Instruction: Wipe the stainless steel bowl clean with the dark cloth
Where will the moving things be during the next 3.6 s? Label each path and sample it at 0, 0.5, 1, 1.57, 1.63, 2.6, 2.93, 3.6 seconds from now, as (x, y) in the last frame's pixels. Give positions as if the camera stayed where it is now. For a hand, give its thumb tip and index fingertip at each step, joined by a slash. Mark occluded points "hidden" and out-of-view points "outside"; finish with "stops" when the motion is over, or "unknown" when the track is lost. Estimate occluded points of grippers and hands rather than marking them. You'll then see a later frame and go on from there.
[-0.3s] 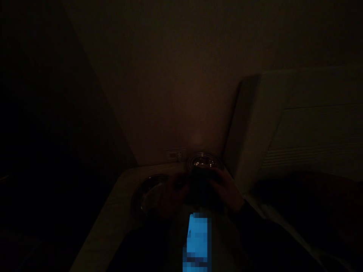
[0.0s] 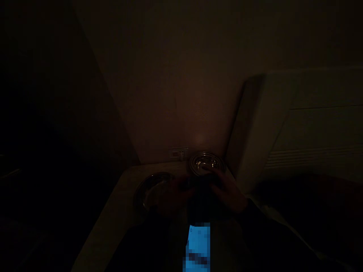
stainless steel bowl: (154, 194) (154, 194) (154, 194) (156, 197) (154, 197) (151, 182) (156, 168) (158, 150)
dark cloth: (201, 197) (203, 193) (203, 190) (199, 195) (200, 192) (188, 182) (183, 170) (161, 159)
left hand: (196, 187)/(195, 178) (187, 176)/(189, 174) (171, 219)/(172, 202) (166, 219)/(174, 206) (165, 215)/(173, 203) (145, 172)/(149, 175) (151, 158)/(156, 162) (153, 148)/(160, 147)
right hand: (208, 183)/(202, 168) (201, 179)/(197, 169) (203, 174)/(201, 167) (199, 180)/(197, 171) (199, 179)/(197, 170) (189, 169)/(187, 166) (184, 159)/(182, 156) (165, 160)/(157, 149)

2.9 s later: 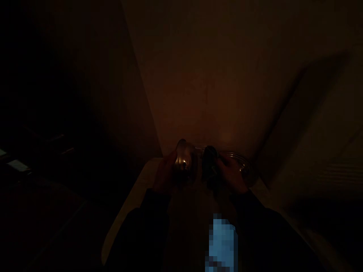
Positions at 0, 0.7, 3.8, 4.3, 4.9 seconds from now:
stainless steel bowl: (184, 162) (185, 141) hidden (193, 143) (187, 142)
dark cloth: (210, 168) (187, 154) (194, 157) (193, 157) (189, 158)
left hand: (179, 151)/(183, 155) (180, 140)/(187, 140) unknown
right hand: (213, 156)/(209, 153) (191, 155)/(185, 142) (195, 156)/(191, 147) (193, 157)/(189, 148) (192, 158)/(187, 151)

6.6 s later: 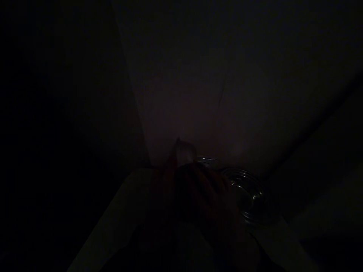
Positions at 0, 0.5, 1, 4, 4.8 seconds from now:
stainless steel bowl: (185, 164) (183, 160) (185, 160) (185, 163) (195, 163)
left hand: (185, 157)/(183, 152) (182, 156)/(179, 150) (183, 159)/(180, 152) (182, 159)/(185, 152) (185, 164)/(191, 165)
right hand: (191, 191)/(184, 174) (195, 194)/(184, 178) (193, 196)/(183, 180) (193, 195)/(183, 178) (198, 189)/(190, 173)

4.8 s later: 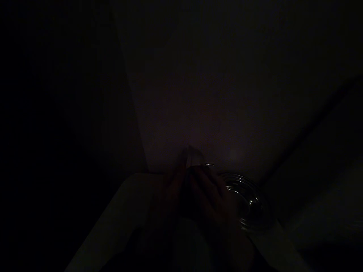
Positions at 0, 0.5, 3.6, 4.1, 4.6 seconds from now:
left hand: (183, 168)/(189, 170) (178, 167)/(183, 165) unknown
right hand: (196, 193)/(189, 177) (192, 198)/(182, 184) (196, 192)/(190, 175) (193, 198)/(183, 183) (193, 201)/(182, 187)

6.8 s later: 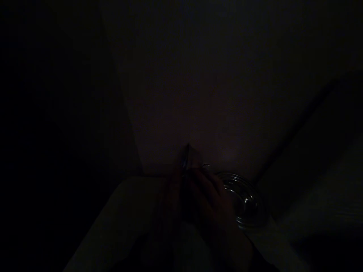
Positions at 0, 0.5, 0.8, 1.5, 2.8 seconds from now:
right hand: (193, 195)/(187, 178) (190, 197)/(183, 180) (197, 186)/(191, 169) (195, 194)/(186, 175) (194, 193)/(188, 176)

